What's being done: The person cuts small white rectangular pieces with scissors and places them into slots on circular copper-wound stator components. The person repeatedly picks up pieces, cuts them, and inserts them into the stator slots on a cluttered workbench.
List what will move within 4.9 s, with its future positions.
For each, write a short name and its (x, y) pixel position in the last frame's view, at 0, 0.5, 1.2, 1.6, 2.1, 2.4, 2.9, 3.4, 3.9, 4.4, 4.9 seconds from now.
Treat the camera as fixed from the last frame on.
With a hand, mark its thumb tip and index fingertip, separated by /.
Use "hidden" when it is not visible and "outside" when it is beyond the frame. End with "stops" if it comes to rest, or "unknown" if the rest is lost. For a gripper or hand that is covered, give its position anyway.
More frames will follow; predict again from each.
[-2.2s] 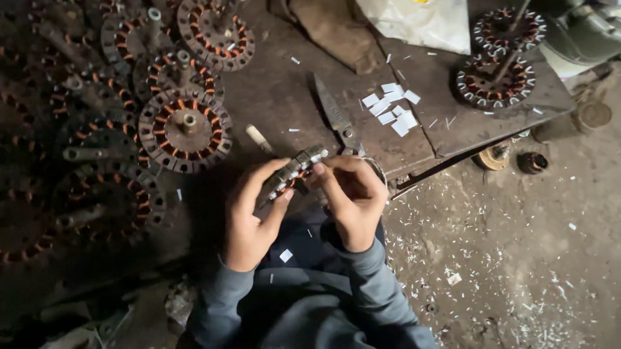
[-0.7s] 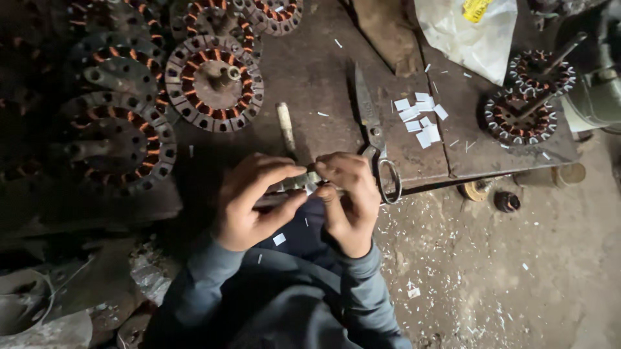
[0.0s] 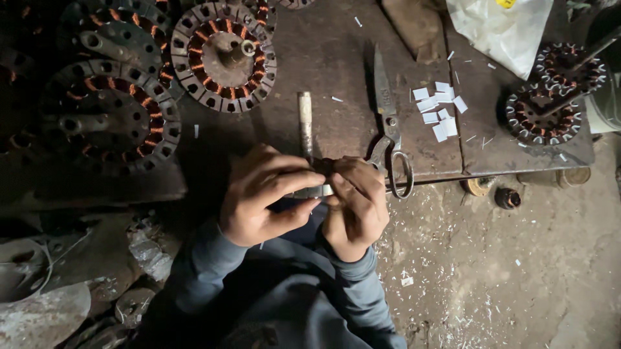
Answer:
copper-wound stator with white slot liners: (309, 190) (309, 191) (316, 186) (306, 172) (295, 129) (287, 136) (273, 127) stops
large metal scissors: (390, 123) (390, 123) (390, 123) (390, 123) (390, 123) (387, 129) (398, 203) (388, 212) (371, 221) (337, 219) (333, 223)
small white paper piece: hidden hidden hidden hidden hidden hidden hidden hidden (396, 191) (353, 196) (360, 196)
left hand: (316, 199)/(316, 175) (320, 202)/(322, 174) (323, 180)/(319, 175) (315, 192)/(318, 156) (299, 124)/(301, 96) (291, 130)/(289, 101) (441, 106)/(452, 100) (430, 81)/(430, 75) (401, 196)/(406, 184) (353, 198)/(355, 189) (355, 198)/(354, 191)
right hand: (328, 188)/(341, 177) (331, 195)/(341, 176) (329, 194)/(355, 164) (330, 174)/(338, 135) (325, 137)/(341, 95) (371, 173)/(391, 153) (387, 221)/(397, 225) (375, 239)/(363, 235) (344, 255)/(362, 239) (312, 245)/(320, 230) (307, 247)/(312, 225)

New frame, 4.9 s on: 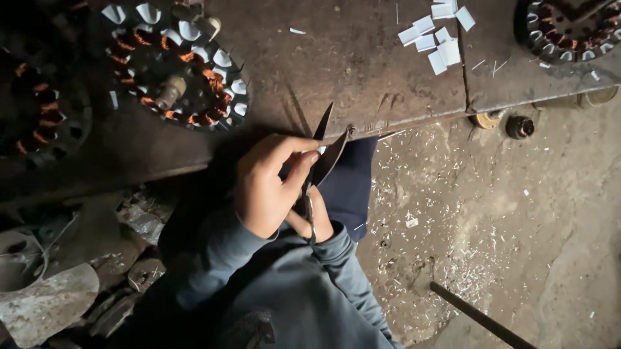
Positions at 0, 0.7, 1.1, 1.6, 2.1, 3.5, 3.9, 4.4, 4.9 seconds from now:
large metal scissors: (310, 179) (320, 195) (304, 211) (307, 206) (332, 211) (316, 198) (285, 214) stops
small white paper piece: (320, 150) (290, 160) (297, 170) (267, 162) (290, 162) (286, 169) (310, 179) (288, 165) (251, 192)
left hand: (314, 153)/(312, 144) (284, 170)/(281, 158) (286, 180)/(289, 166) (262, 169)/(269, 151) (285, 170)/(285, 153) (280, 177)/(280, 163) (297, 187)/(300, 176) (290, 182)/(277, 183) (253, 188)/(239, 186)
right hand: (281, 209)/(285, 185) (309, 219)/(324, 207) (326, 232)/(322, 211) (333, 242)/(334, 212) (318, 243)/(341, 221) (337, 223)/(338, 204) (320, 190)/(321, 181) (299, 174)/(296, 164) (258, 206)/(257, 192)

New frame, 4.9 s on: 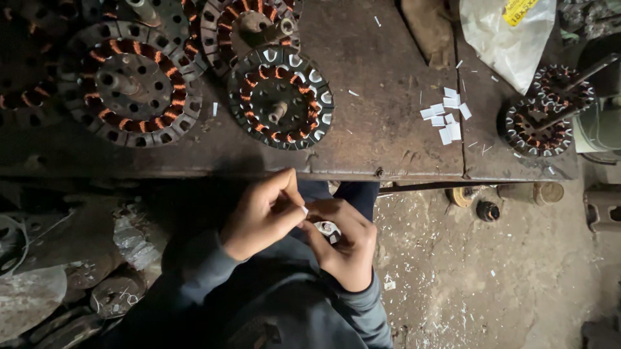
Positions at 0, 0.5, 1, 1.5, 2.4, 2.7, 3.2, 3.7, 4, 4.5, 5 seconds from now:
copper-wound stator with white slot liners: (280, 97) (280, 97) (280, 97) (280, 97) (280, 97) (298, 113) (327, 138) (330, 160) (332, 157) (318, 116) (301, 117)
small white paper piece: (305, 210) (320, 204) (323, 208) (322, 210) (315, 202) (320, 190) (354, 147) (356, 169) (353, 171) (369, 166) (336, 178)
left hand: (305, 208)/(295, 204) (314, 212)/(318, 200) (316, 211)/(321, 200) (315, 217)/(308, 216) (227, 109)/(204, 73) (283, 112)/(270, 76) (328, 153)/(339, 125) (333, 175)/(346, 151) (339, 172)/(347, 148) (329, 109)/(329, 67) (335, 181)/(337, 172)
right hand: (309, 223)/(313, 210) (328, 220)/(330, 213) (330, 220)/(330, 211) (329, 215)/(328, 214) (317, 212)/(326, 212) (323, 198)/(333, 200) (358, 151)/(367, 153) (361, 171)/(371, 170) (361, 166)/(373, 164) (356, 174)/(386, 166) (331, 231)/(350, 207)

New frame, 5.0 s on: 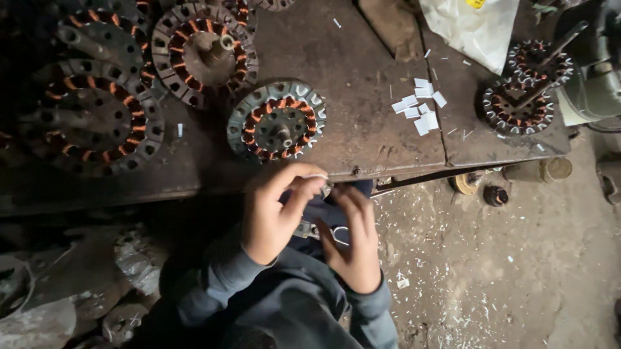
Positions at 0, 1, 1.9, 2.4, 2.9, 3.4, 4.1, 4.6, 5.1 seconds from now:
copper-wound stator with white slot liners: (278, 121) (278, 121) (278, 121) (278, 121) (278, 121) (278, 121) (270, 116) (299, 149) (307, 153)
large metal scissors: (313, 231) (363, 274) (338, 223) (340, 244) (310, 229) stops
small white paper piece: (316, 176) (295, 179) (347, 178) (341, 199) (345, 210) (316, 190) (271, 118) (301, 156) (314, 160)
left hand: (315, 180)/(316, 171) (300, 186)/(300, 170) (349, 180)/(349, 173) (339, 205)/(338, 195) (337, 213)/(340, 206) (308, 202)/(300, 205) (243, 114)/(234, 71) (267, 169)/(283, 133) (286, 170)/(296, 137)
right hand: (325, 230)/(340, 204) (370, 295)/(372, 288) (318, 240)/(318, 226) (353, 262)/(358, 244) (346, 222)/(349, 215) (321, 203)/(321, 193) (273, 131)/(283, 126) (306, 164)/(314, 159) (318, 161)/(330, 160)

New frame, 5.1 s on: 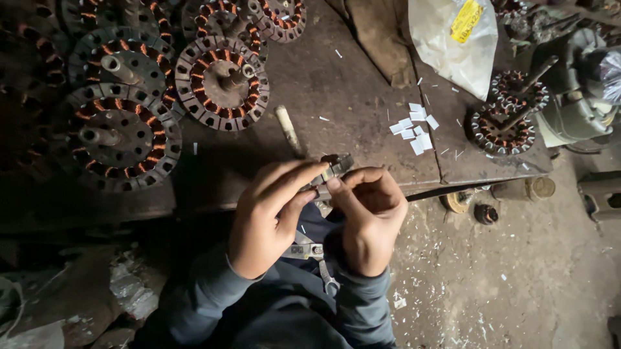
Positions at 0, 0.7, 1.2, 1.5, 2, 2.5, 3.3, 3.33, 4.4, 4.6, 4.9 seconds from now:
copper-wound stator with white slot liners: (320, 174) (314, 161) (310, 174) (310, 184) (314, 171) (304, 132) (298, 141) stops
large metal scissors: (315, 251) (315, 251) (315, 251) (315, 251) (315, 251) (315, 251) (315, 251) (315, 251) (355, 267) (402, 269) (377, 272)
small white paper piece: (331, 181) (324, 178) (319, 175) (319, 181) (322, 166) hidden hidden hidden hidden hidden hidden
small white paper piece: hidden hidden hidden hidden hidden hidden hidden hidden (312, 213) (345, 215) (372, 226)
left hand: (309, 191)/(320, 161) (300, 177)/(312, 148) (310, 182)/(307, 157) (312, 187)/(309, 166) (313, 173)/(316, 150) (307, 118)/(311, 104) (411, 128)/(414, 119) (410, 126)/(413, 118) (314, 221)/(315, 208) (345, 220)/(347, 209) (367, 229)/(369, 218)
right hand: (335, 182)/(345, 182) (321, 175)/(331, 168) (316, 181)/(332, 159) (317, 188)/(333, 173) (317, 175)/(333, 159) (319, 122)/(327, 104) (336, 298)/(335, 273) (334, 297)/(335, 271) (358, 287)/(356, 280) (380, 299)/(380, 290) (361, 307)/(358, 272)

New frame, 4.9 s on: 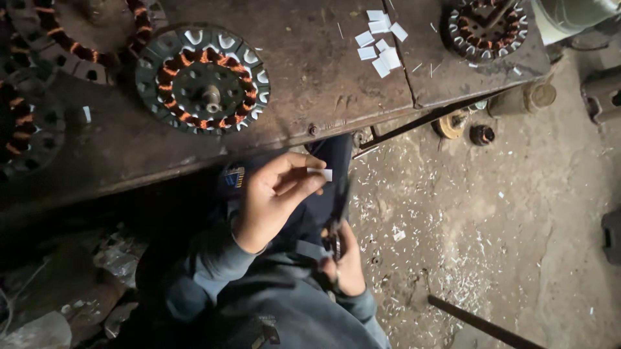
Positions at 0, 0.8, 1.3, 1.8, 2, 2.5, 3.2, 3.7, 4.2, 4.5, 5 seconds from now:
copper-wound stator with white slot liners: (203, 80) (203, 80) (203, 80) (203, 80) (203, 80) (203, 80) (203, 80) (190, 62) (233, 93) (251, 102) (255, 102)
large metal scissors: (337, 225) (318, 210) (322, 218) (315, 222) (317, 224) (263, 205) stops
small white paper piece: (321, 174) (316, 179) (309, 189) (302, 179) (261, 174) (281, 171) (249, 166) (168, 43) (223, 97) (246, 105) (260, 104)
left hand: (315, 179)/(318, 165) (306, 189)/(306, 178) (312, 200)/(312, 187) (293, 185)/(296, 173) (263, 182)/(262, 166) (272, 177)/(278, 165) (249, 171)/(234, 173) (144, 54)/outside (199, 116)/(189, 57) (216, 123)/(217, 69) (225, 117)/(229, 66)
right hand: (326, 263)/(327, 226) (310, 243)/(318, 237) (305, 247)/(313, 240) (304, 255)/(313, 248) (321, 246)/(329, 239) (304, 201)/(308, 189) (251, 175)/(250, 164) (175, 59)/(183, 47) (226, 105)/(233, 90) (248, 117)/(258, 107) (264, 116)/(281, 105)

